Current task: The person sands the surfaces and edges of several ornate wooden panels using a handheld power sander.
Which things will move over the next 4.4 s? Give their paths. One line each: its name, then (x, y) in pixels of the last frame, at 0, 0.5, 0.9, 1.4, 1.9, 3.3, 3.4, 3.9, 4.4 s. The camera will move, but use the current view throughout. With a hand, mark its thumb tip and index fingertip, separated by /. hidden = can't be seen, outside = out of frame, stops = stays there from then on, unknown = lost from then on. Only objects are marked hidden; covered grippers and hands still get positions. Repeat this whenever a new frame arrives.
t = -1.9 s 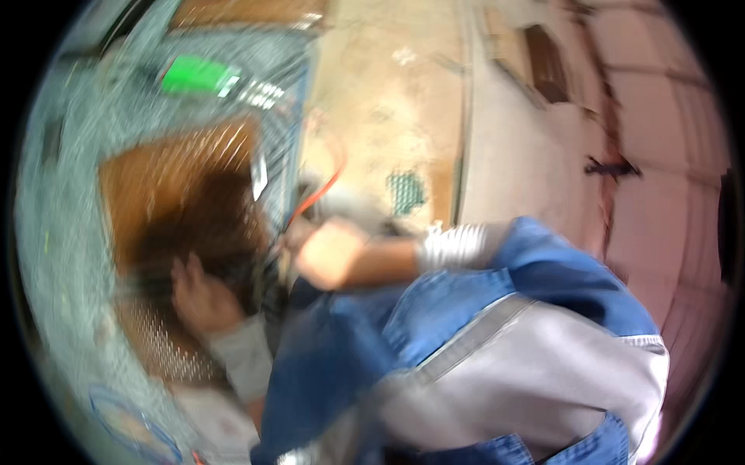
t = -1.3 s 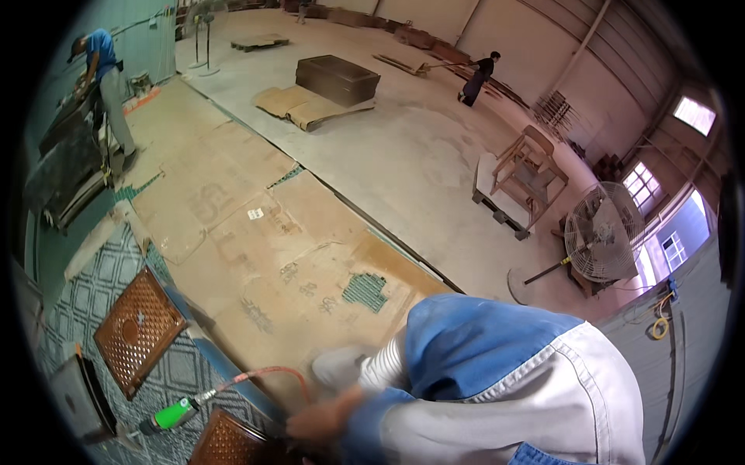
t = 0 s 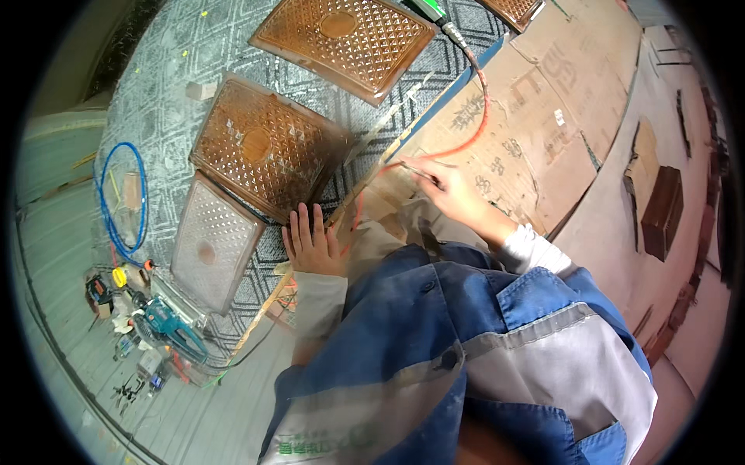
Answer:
dusty grey carved wooden panel: (213, 244) (211, 248) (208, 245) (186, 227) (171, 223) (175, 234) stops
thin metal scraper: (418, 172) (377, 195) (348, 212) (367, 197) (388, 192) (226, 201) (225, 199) (227, 198) (244, 210)
left hand: (326, 231)/(316, 207) (268, 266)/(255, 257) (250, 275)/(209, 273) (213, 261)/(192, 257) (215, 222)/(196, 209) (227, 234)/(222, 228) (227, 234)/(222, 228) (227, 234)/(222, 227) (210, 252)/(201, 248)
right hand: (418, 178)/(404, 158) (341, 248)/(306, 228) (347, 223)/(344, 212) (363, 205)/(364, 199) (381, 203)/(383, 199) (245, 215)/(228, 201) (246, 212)/(226, 201) (254, 214)/(228, 200) (252, 222)/(243, 206)

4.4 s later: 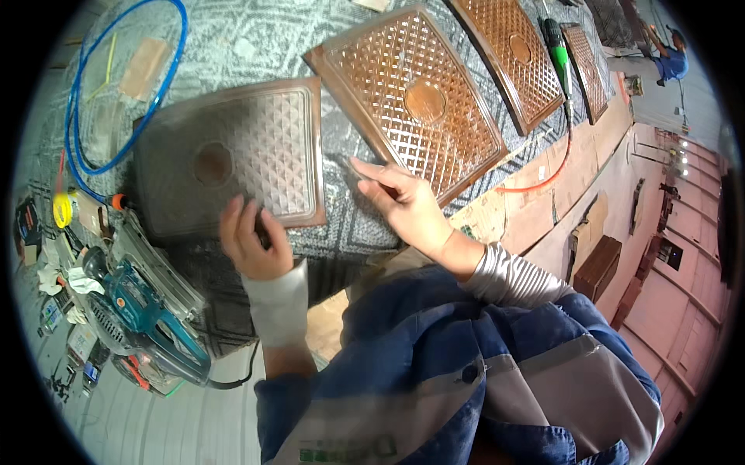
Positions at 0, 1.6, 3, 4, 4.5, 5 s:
dusty grey carved wooden panel: (223, 160) (280, 214) (209, 122) (224, 69) stops
glossy brown carved wooden panel: (419, 102) (419, 102) (419, 102) (434, 109) (435, 110) hidden
thin metal scraper: (355, 170) (365, 115) (481, 166) (469, 184) (465, 184) (471, 182)
left hand: (260, 212)/(248, 200) (237, 267)/(243, 240) (208, 177)/(223, 159) (405, 105)/(404, 73) (406, 105)/(407, 72) unknown
right hand: (362, 189)/(355, 163) (377, 139)/(370, 128) (477, 181)/(472, 161) (469, 213)/(470, 188) (468, 218)/(468, 189) (474, 213)/(474, 186)

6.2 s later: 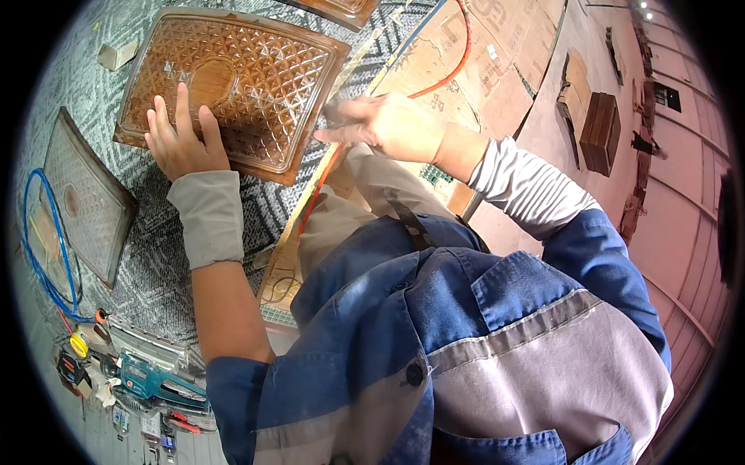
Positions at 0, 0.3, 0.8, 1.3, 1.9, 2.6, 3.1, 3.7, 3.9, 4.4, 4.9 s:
thin metal scraper: (326, 116) (327, 115) (329, 117) (331, 120) (347, 70) (345, 67) (340, 85) (350, 59) (351, 63) (351, 56) (322, 142)
right hand: (369, 132)/(317, 135) (364, 133)/(320, 131) (379, 128)/(331, 120) (366, 142)/(338, 121) (374, 95)/(352, 72) (374, 91)/(355, 69) (374, 103)/(348, 84) (378, 81)/(355, 60) (376, 82)/(358, 66) (378, 82)/(359, 58) (364, 168)/(329, 148)

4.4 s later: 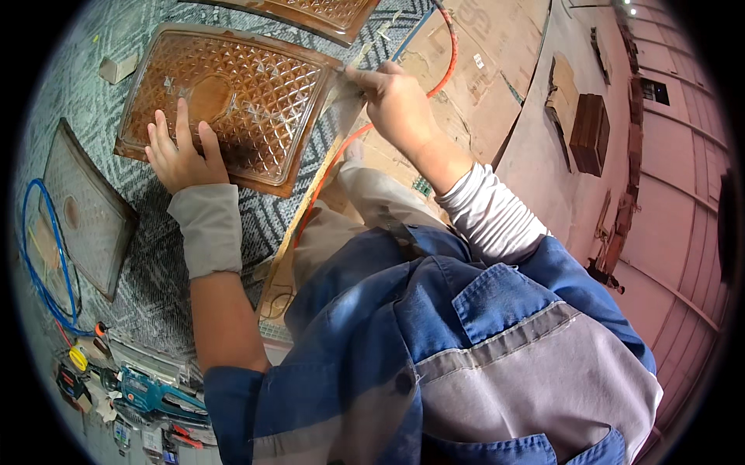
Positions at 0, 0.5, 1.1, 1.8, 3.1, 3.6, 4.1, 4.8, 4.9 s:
glossy brown carved wooden panel: (222, 102) (222, 103) (222, 103) hidden (219, 102) (228, 129) (242, 170) (235, 175) (230, 174)
thin metal scraper: (342, 71) (316, 155) (321, 129) (317, 141) (361, 76) (330, 104) (321, 119) (317, 125) (330, 120)
right hand: (368, 96)/(350, 73) (358, 179)/(324, 160) (353, 157)/(328, 132) (348, 166)/(322, 143) (341, 95)/(352, 88) (317, 118)/(338, 119) (314, 133)/(316, 131) (300, 131)/(300, 129) (311, 127)/(309, 132)

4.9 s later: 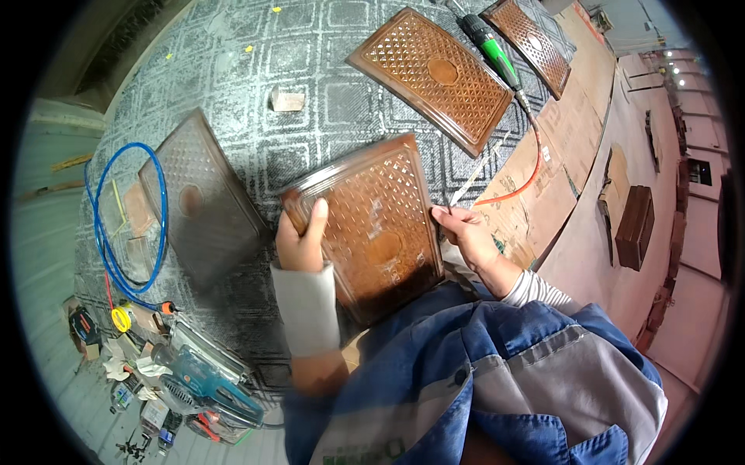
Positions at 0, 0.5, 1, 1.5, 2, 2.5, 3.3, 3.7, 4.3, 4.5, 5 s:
glossy brown carved wooden panel: (372, 232) (380, 228) (390, 232) (372, 191) (376, 192) (378, 194) stops
thin metal scraper: (451, 212) (468, 194) (460, 226) (503, 254) (468, 217) (444, 185) (435, 193) (435, 206) (433, 214) (434, 215) (435, 195)
left hand: (318, 202)/(316, 197) (315, 198)/(314, 184) (368, 142)/(353, 160) (461, 154)/(437, 141) (428, 279)/(439, 261) (390, 209)/(380, 183) unknown
right hand: (436, 213)/(432, 216) (447, 199)/(450, 200) (445, 230)/(444, 236) (495, 253)/(495, 254) (483, 239)/(483, 220) (463, 215)/(462, 193) (460, 219)/(452, 203) (463, 232)/(451, 210) (462, 243)/(449, 221) (460, 249)/(450, 223) (462, 229)/(453, 205)

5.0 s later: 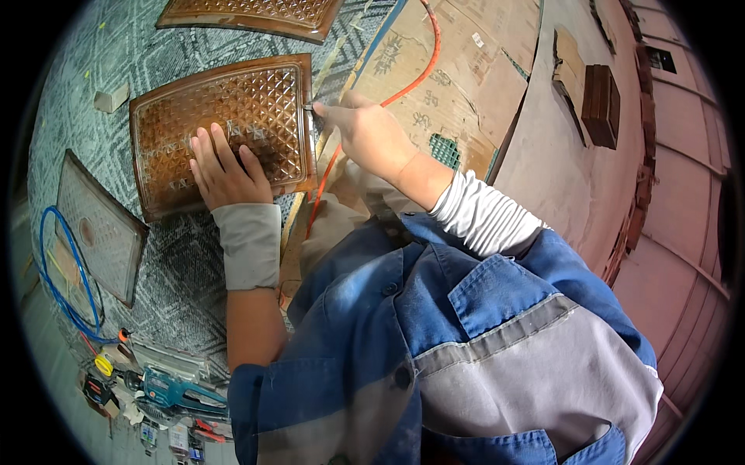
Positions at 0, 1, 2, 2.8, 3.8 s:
glossy brown carved wooden panel: (220, 135) (220, 137) (217, 135) (215, 138) (221, 151)
thin metal scraper: (311, 107) (323, 167) (355, 128) hidden (129, 28)
left hand: (243, 146)/(216, 122) (245, 147)/(216, 122) (246, 169)/(229, 142) (182, 180)/(147, 186) (182, 198)/(152, 196)
right hand: (343, 132)/(319, 109) (359, 192)/(329, 166) (346, 147)/(363, 143) (200, 60)/(196, 54) outside

